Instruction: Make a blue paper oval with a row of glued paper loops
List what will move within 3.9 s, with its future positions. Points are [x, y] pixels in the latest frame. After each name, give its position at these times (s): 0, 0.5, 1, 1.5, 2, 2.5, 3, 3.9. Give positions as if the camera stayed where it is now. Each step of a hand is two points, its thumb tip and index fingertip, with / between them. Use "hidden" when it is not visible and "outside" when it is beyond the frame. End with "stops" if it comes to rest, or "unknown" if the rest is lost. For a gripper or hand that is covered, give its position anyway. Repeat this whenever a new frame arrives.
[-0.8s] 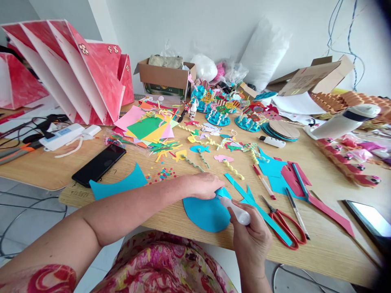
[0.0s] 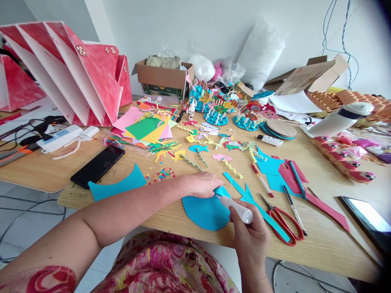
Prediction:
white glue bottle: [238, 210] [236, 208] [233, 208] [232, 208] [236, 210] [244, 214] [237, 210] [315, 221]
right hand: [231, 208]/[233, 205] [230, 208]/[231, 203] [228, 206]/[229, 204] [228, 205]/[228, 206] [230, 210]/[231, 205] [236, 212]/[237, 206] [231, 210]/[232, 205] [314, 225]/[313, 224]

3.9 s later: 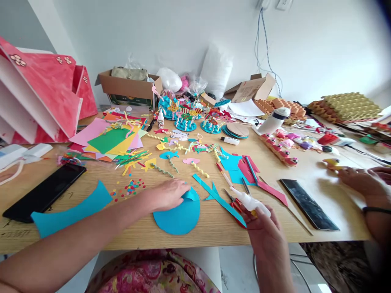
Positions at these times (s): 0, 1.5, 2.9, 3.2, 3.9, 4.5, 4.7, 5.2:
white glue bottle: [252, 203] [278, 202] [272, 202] stops
thin wooden stick: [289, 209] hidden [313, 196] [318, 189] [223, 213] [219, 229] [207, 234] [203, 235]
looped blue paper strip: [188, 195] [179, 196] [189, 195] [186, 194] [182, 196] [178, 197] stops
left hand: [180, 198]/[185, 198] [185, 225]/[200, 223] [175, 200]/[185, 200] [176, 194]/[184, 192] [218, 186]/[213, 191] [186, 181]/[186, 186] [182, 185]/[184, 188] [182, 189]/[183, 194]
right hand: [256, 207]/[257, 206] [276, 205]/[276, 209] [300, 211]/[294, 201] [312, 209]/[301, 197] [232, 221]/[224, 215] [218, 238]/[215, 225] [208, 247]/[203, 233] [203, 247]/[199, 237]

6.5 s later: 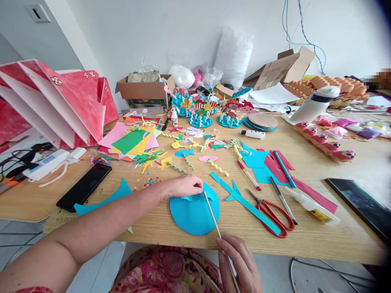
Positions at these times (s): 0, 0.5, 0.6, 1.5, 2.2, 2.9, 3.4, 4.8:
left hand: [198, 192]/[198, 195] [198, 191]/[198, 195] [198, 192]/[198, 195] [199, 193]/[201, 194] [192, 192]/[202, 196] [191, 193]/[202, 196] [191, 191]/[201, 194] [196, 226]/[211, 220]

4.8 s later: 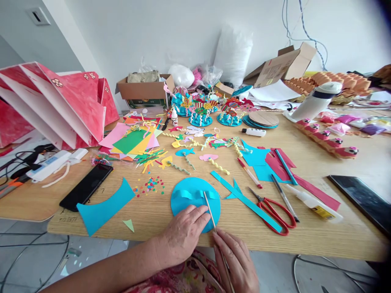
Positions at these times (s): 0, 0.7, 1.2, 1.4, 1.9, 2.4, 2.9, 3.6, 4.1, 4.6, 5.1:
thin wooden stick: [218, 238] [217, 238] [216, 238] [215, 238] [218, 237] [220, 239] [218, 238] [218, 237] [223, 237] [320, 239] [300, 196]
left hand: [197, 225]/[211, 218] [195, 226]/[209, 221] [195, 226]/[210, 223] [196, 226]/[209, 224] [194, 225]/[210, 224] [195, 227]/[210, 224] [195, 227]/[210, 225] [196, 227]/[209, 225] [196, 228]/[207, 229] [168, 223]/[180, 224] [177, 223]/[185, 223]
right hand: [222, 252]/[213, 237] [217, 253]/[210, 234] [219, 252]/[210, 234] [219, 251]/[210, 234] [221, 252]/[212, 235] [220, 249]/[214, 233] [220, 255]/[212, 236] [221, 254]/[212, 237] [226, 258]/[219, 244] [318, 256]/[315, 230] [335, 244]/[299, 214]

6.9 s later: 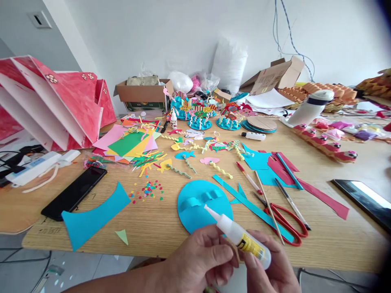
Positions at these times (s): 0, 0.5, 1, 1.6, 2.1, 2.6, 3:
white glue bottle: [267, 236] [256, 238] [217, 224] [208, 219] [206, 219] [203, 220] [201, 219]
left hand: [235, 250]/[240, 241] [235, 251]/[245, 244] [176, 230]/[189, 225] [183, 241]/[191, 224] stops

